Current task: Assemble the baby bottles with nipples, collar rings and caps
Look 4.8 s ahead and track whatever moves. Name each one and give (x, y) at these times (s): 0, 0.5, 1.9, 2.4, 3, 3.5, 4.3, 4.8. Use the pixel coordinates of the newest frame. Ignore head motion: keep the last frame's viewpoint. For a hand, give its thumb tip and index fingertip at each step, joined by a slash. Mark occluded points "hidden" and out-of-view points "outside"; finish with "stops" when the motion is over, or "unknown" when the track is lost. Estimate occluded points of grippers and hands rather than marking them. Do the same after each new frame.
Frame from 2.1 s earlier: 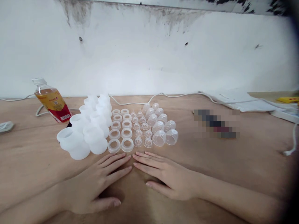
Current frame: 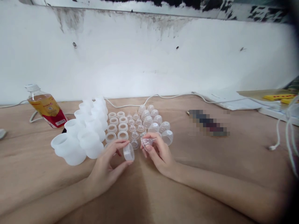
translucent collar ring: (128, 152) (129, 149) (129, 150) (133, 152) (133, 150) (134, 150) (134, 149) (134, 148)
clear silicone nipple: (147, 142) (142, 139) (130, 150) (133, 151) stops
left hand: (129, 160)/(130, 144) (128, 157)/(128, 143) (130, 158)/(129, 143) (131, 160)/(132, 146) (134, 148)/(130, 151) stops
right hand: (145, 147)/(143, 140) (142, 145)/(138, 131) (138, 157)/(130, 157) (135, 148)/(132, 147) (135, 148)/(135, 149) (135, 147)/(135, 149) (137, 149)/(135, 147) (137, 149)/(135, 144)

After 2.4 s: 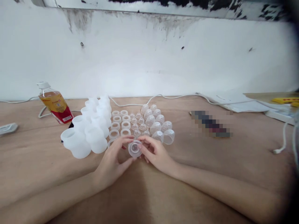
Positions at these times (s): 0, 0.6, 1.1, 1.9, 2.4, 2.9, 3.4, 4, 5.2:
translucent collar ring: (135, 149) (135, 147) (136, 147) (136, 146) (137, 145) (135, 144) (135, 145) (135, 143) (134, 142)
left hand: (133, 155)/(135, 142) (136, 145)/(133, 147) (138, 145)/(133, 146) (139, 145)/(132, 147) (138, 145)/(132, 145) (137, 144)/(131, 144) stops
right hand: (137, 144)/(135, 143) (138, 145)/(137, 145) (137, 144)/(137, 146) (139, 145)/(137, 144) (139, 146)/(137, 141) (137, 149)/(135, 142) (138, 148)/(135, 142) (138, 145)/(133, 137) (139, 145)/(132, 134)

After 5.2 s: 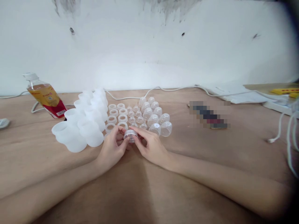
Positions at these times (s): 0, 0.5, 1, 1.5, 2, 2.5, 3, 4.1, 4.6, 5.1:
translucent collar ring: (131, 135) (131, 135) (132, 137) (133, 138) (136, 131) (134, 131) (133, 131) (143, 125) (141, 122) (139, 123)
clear silicone nipple: (131, 138) (131, 139) (132, 140) (133, 142) (136, 134) (134, 129) (135, 129) (147, 123) (147, 122) (145, 122)
frosted white baby bottle body: (92, 133) (92, 133) (92, 133) (92, 133) (92, 133) (92, 133) (101, 134) (122, 130) (121, 128) (120, 130)
left hand: (131, 138)/(126, 135) (131, 138)/(127, 136) (132, 138)/(128, 137) (133, 138)/(128, 138) (131, 147)/(135, 133) (91, 134)/(78, 121) (100, 138)/(87, 124) (122, 140)/(117, 123) (121, 135)/(119, 124) (121, 136)/(120, 126)
right hand: (135, 138)/(128, 127) (135, 137)/(127, 129) (134, 136)/(127, 131) (135, 138)/(126, 134) (139, 130)/(132, 125) (138, 131)/(135, 118) (134, 138)/(134, 122) (145, 124)/(146, 120) (140, 128)/(145, 118) (140, 133)/(136, 116)

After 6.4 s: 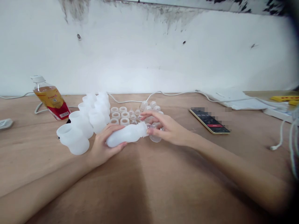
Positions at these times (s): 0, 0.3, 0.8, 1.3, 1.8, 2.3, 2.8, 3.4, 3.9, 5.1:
translucent collar ring: (143, 129) (141, 129) (141, 128) (142, 128) (142, 129) (142, 131) (146, 134) (139, 124) (136, 120) (139, 122)
clear silicone nipple: (149, 128) (148, 127) (148, 128) (149, 127) (149, 128) (150, 130) (153, 134) (145, 121) (142, 116) (145, 119)
frosted white baby bottle body: (124, 135) (122, 134) (123, 133) (124, 133) (123, 134) (125, 137) (128, 140) (121, 133) stops
clear dome cap: hidden hidden hidden hidden hidden hidden hidden (168, 133) (168, 107) (147, 119)
left hand: (125, 142)/(126, 129) (125, 140)/(124, 128) (125, 139)/(125, 127) (126, 140)/(125, 128) (126, 140)/(125, 128) (126, 144)/(126, 129) (126, 146)/(130, 133) (123, 138)/(121, 126) (121, 134)/(120, 125) (123, 136)/(122, 126)
right hand: (146, 132)/(140, 121) (145, 132)/(138, 125) (146, 136)/(137, 121) (148, 134)/(139, 119) (143, 135)/(137, 120) (141, 136)/(140, 128) (139, 128)/(147, 137) (172, 132)/(168, 128) (177, 113)/(168, 103) (151, 126)/(144, 113)

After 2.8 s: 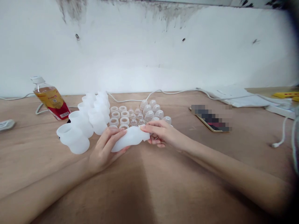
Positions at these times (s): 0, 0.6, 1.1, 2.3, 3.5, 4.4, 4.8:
translucent collar ring: (145, 133) (138, 123) (135, 119) (138, 121) (138, 122) (176, 93) (174, 92)
clear silicone nipple: (151, 133) (144, 119) (141, 115) (144, 118) (145, 118) (178, 87) (177, 86)
frosted white baby bottle body: (127, 139) (121, 132) (120, 130) (121, 131) (123, 132) (172, 101) (171, 100)
clear dome cap: hidden (168, 131) (167, 105) (146, 118) (146, 118) (178, 87) (177, 86)
left hand: (126, 145)/(129, 132) (123, 137)/(121, 125) (121, 133)/(120, 124) (123, 135)/(122, 125) (125, 138)/(124, 125) (126, 140)/(131, 130) (127, 144)/(133, 134)
right hand: (138, 127)/(146, 135) (172, 130)/(168, 126) (176, 111)/(167, 101) (150, 125)/(143, 112) (141, 130)/(139, 109) (173, 93)/(180, 80) (172, 89)/(181, 71)

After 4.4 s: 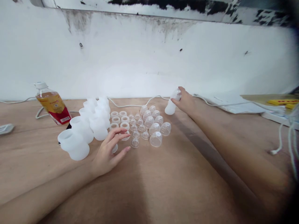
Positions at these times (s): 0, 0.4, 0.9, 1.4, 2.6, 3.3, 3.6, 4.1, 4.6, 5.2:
translucent collar ring: (114, 147) (114, 147) (114, 147) (114, 147) (126, 132) (124, 134) (124, 133) (125, 134) (128, 137) (128, 138)
clear silicone nipple: (135, 143) (135, 143) (135, 143) (135, 143) (135, 143) (136, 138) (135, 138) (137, 131) (130, 136) (129, 137)
left hand: (127, 147)/(131, 136) (128, 150)/(133, 140) (125, 183)/(135, 155) (125, 183)/(136, 155) (127, 141)/(128, 128) (127, 140)/(124, 127) (126, 140)/(123, 128) (128, 141)/(125, 129) (128, 143)/(128, 131) (130, 144)/(129, 131)
right hand: (172, 99)/(178, 87) (172, 96)/(179, 79) (143, 180)/(132, 159) (144, 180)/(131, 160) (138, 146)/(133, 142) (139, 142)/(135, 135) (138, 143)/(134, 135) (139, 133)/(136, 119) (132, 138)/(125, 134) (130, 137)/(127, 135)

